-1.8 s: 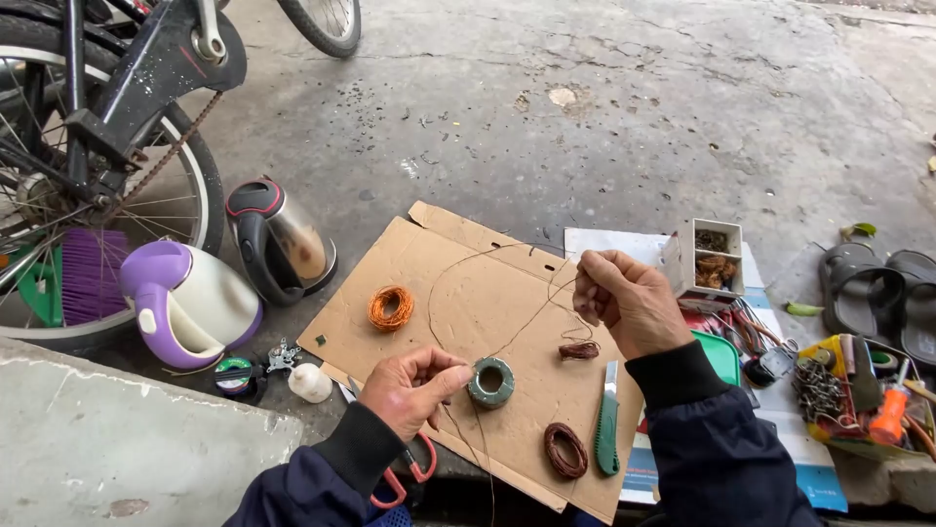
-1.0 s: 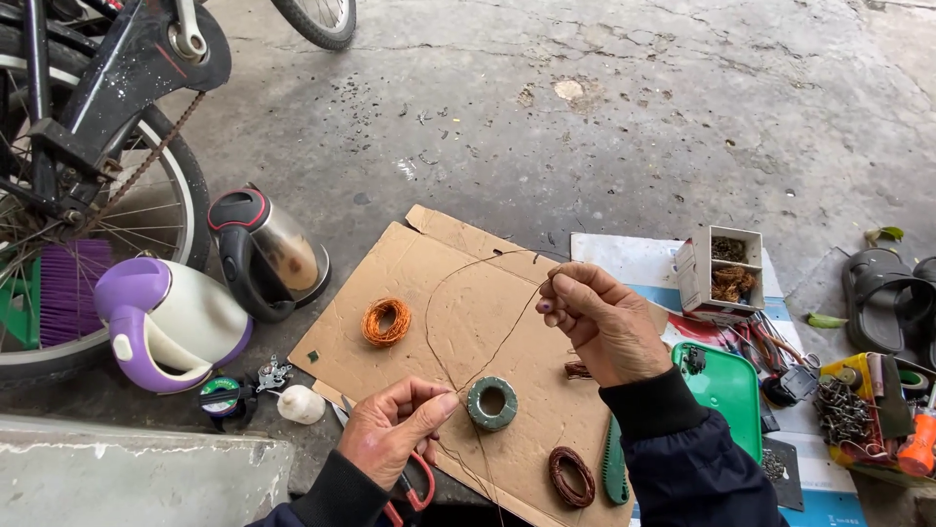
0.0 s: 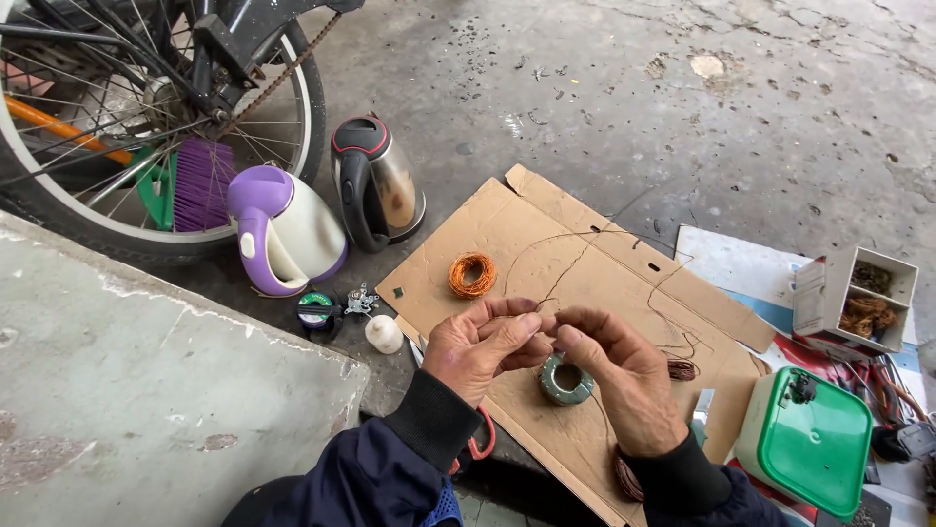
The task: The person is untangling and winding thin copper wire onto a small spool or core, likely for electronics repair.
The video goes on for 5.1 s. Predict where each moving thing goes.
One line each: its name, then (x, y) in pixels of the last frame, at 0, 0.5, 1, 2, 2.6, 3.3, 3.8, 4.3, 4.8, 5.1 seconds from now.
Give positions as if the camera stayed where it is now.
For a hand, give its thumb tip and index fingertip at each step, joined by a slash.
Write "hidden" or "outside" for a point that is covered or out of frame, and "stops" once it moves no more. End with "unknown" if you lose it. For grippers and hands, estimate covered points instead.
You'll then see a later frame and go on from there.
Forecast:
thin copper wire strand: (546, 300) (553, 313) (553, 319) (559, 321) (554, 321) (546, 324) (575, 343) (544, 333) stops
left hand: (528, 326)/(531, 309) (537, 337)/(537, 321) (540, 343)/(538, 327) (546, 349)/(545, 340) (542, 345)/(542, 339) (539, 345)/(537, 337) (551, 368)/(547, 363) (533, 349)/(539, 337) (533, 342)/(530, 322) (536, 343)/(532, 321)
right hand: (573, 341)/(560, 319) (576, 330)/(564, 313) (578, 331)/(567, 321) (575, 321)/(579, 314) (581, 315)/(569, 313) (563, 333)/(555, 322) (619, 293)/(611, 296) (585, 315)/(564, 299) (571, 313)/(562, 302) (572, 312)/(562, 302)

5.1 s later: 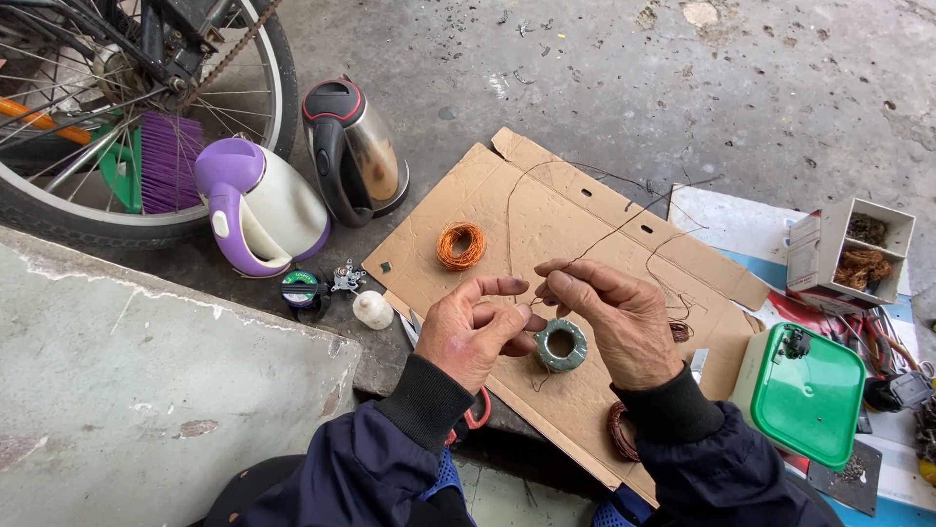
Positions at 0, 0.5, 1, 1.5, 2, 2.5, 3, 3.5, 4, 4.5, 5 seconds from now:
thin copper wire strand: (535, 300) (541, 295) (546, 300) (498, 294) (495, 293) (498, 285) (500, 288) (526, 289) (532, 295) (544, 296) (543, 296)
left hand: (524, 310)/(520, 289) (535, 321)/(530, 291) (548, 328)/(545, 327) (476, 259)/(479, 257) (448, 235)/(444, 232) (422, 221)/(419, 224) (425, 217)/(423, 219) (490, 263)/(491, 259) (516, 284)/(516, 276) (541, 306)/(531, 301) (537, 309)/(527, 304)
right hand: (560, 277)/(550, 267) (569, 267)/(561, 262) (559, 272)/(553, 262) (514, 322)/(492, 320) (521, 323)/(505, 334) (532, 319)/(517, 328) (538, 331)/(525, 340) (546, 318)/(528, 321) (544, 320)/(529, 316) (560, 285)/(550, 281) (557, 283)/(550, 292)

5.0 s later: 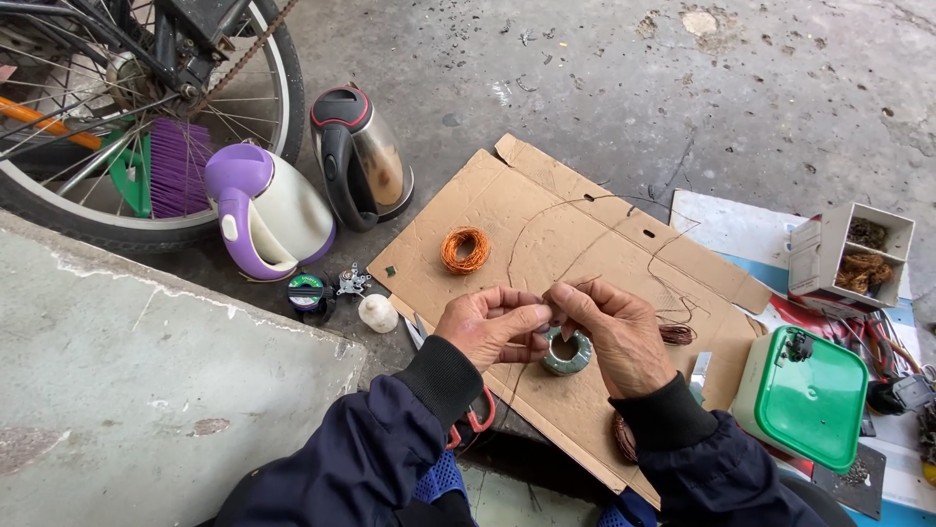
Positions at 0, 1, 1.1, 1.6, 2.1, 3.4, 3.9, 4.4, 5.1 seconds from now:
thin copper wire strand: (548, 299) (538, 302) (538, 300) (540, 298) (538, 300) (547, 308) (540, 306) (526, 303) (528, 303)
left hand: (543, 312)/(533, 307) (530, 301)/(524, 299) (527, 300)/(522, 298) (525, 296)/(522, 300) (515, 292)/(519, 294) (543, 317)/(539, 302) (537, 312)/(533, 308) (523, 294)/(515, 291) (521, 291)/(514, 290)
right hand: (562, 286)/(556, 295) (599, 264)/(565, 280) (600, 264)/(566, 278) (586, 271)/(572, 282) (588, 274)/(566, 283) (597, 267)/(574, 274) (589, 272)/(557, 271) (536, 305)/(534, 310) (540, 299)/(537, 308)

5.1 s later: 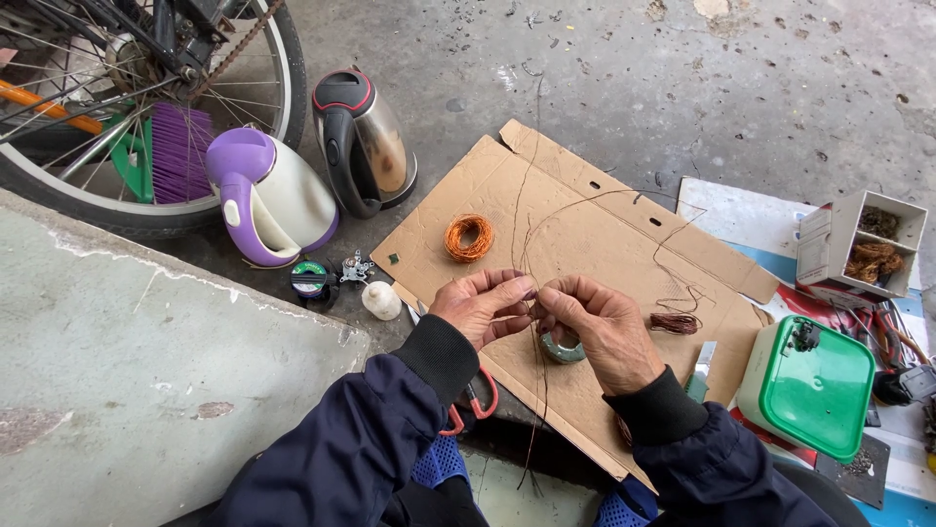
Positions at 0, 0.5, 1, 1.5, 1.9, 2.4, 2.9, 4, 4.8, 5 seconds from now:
left hand: (525, 282)/(519, 280) (527, 282)/(518, 278) (528, 281)/(520, 277) (527, 282)/(521, 280) (529, 280)/(519, 278) (517, 268)/(512, 270) (526, 282)/(522, 279) (533, 299)/(527, 294) (535, 295)/(533, 296) (531, 288)/(530, 292)
right hand: (545, 289)/(542, 298) (538, 296)/(538, 298) (538, 295)/(536, 301) (540, 292)/(537, 301) (529, 304)/(535, 297) (542, 293)/(543, 288) (574, 256)/(576, 261) (565, 260)/(563, 236) (557, 264)/(558, 241) (548, 268)/(549, 258)

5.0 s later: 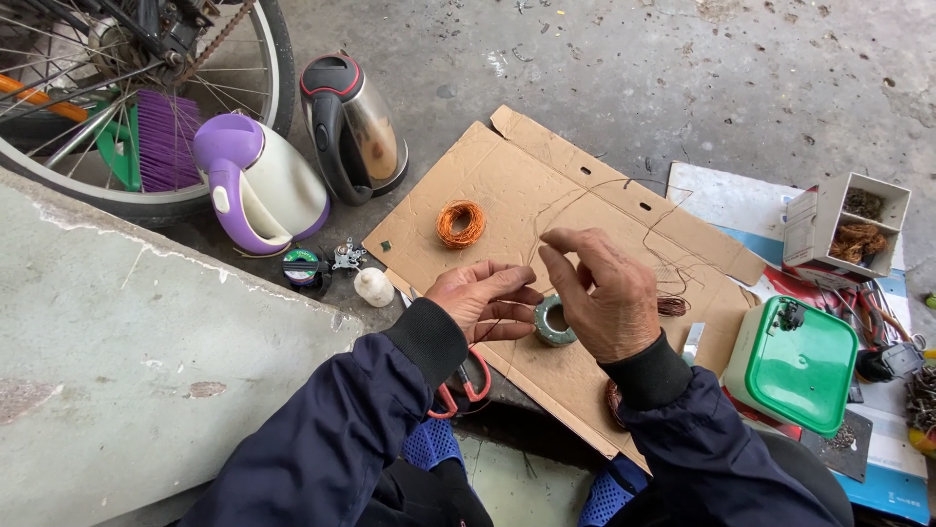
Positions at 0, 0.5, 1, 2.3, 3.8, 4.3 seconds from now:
left hand: (526, 271)/(525, 275) (534, 280)/(529, 280) (521, 272)/(504, 241) (519, 269)/(506, 225) (503, 279)/(512, 202) (519, 267)/(525, 273)
right hand: (542, 249)/(543, 239) (545, 252)/(528, 260) (550, 245)/(546, 254) (556, 243)/(545, 256) (538, 254)/(529, 241) (580, 229)/(571, 229)

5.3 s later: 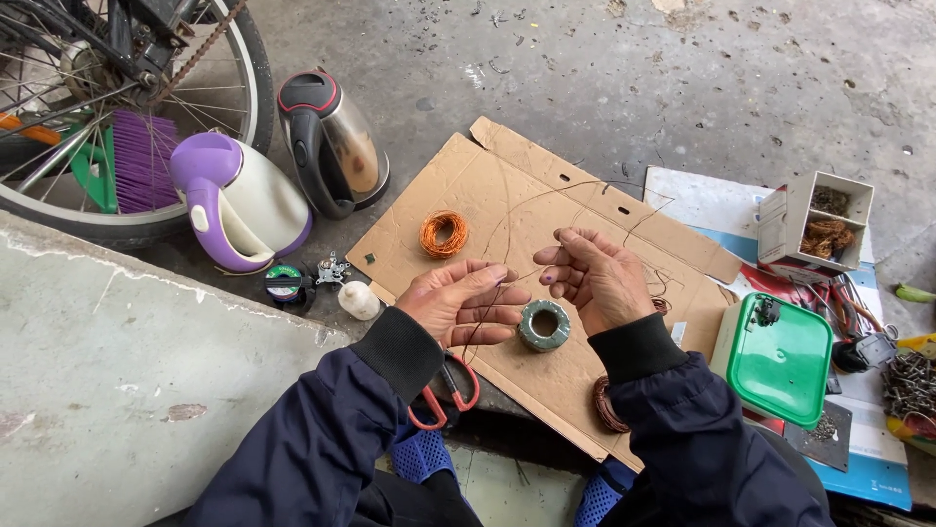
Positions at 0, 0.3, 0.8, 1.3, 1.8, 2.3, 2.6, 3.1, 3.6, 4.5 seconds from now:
thin copper wire strand: (518, 274) (517, 274) (470, 276) (491, 270) (514, 286) (511, 290) (514, 290) (516, 287) (500, 297) (518, 296)
left hand: (497, 270)/(504, 275) (497, 270)/(507, 274) (472, 248)/(475, 240) (477, 247)/(472, 221) (497, 269)/(502, 262) (496, 263)/(497, 259) (503, 276)/(511, 269) (507, 288)/(510, 281) (482, 256)/(482, 252) (517, 299)/(510, 280)
right hand: (570, 235)/(565, 235) (563, 234)/(555, 238) (501, 278)/(483, 303) (497, 297)/(490, 305) (532, 306)/(519, 313) (527, 318)/(514, 326) (522, 326)/(514, 335) (520, 324)/(511, 336) (516, 345)/(512, 349) (526, 315)/(524, 322)

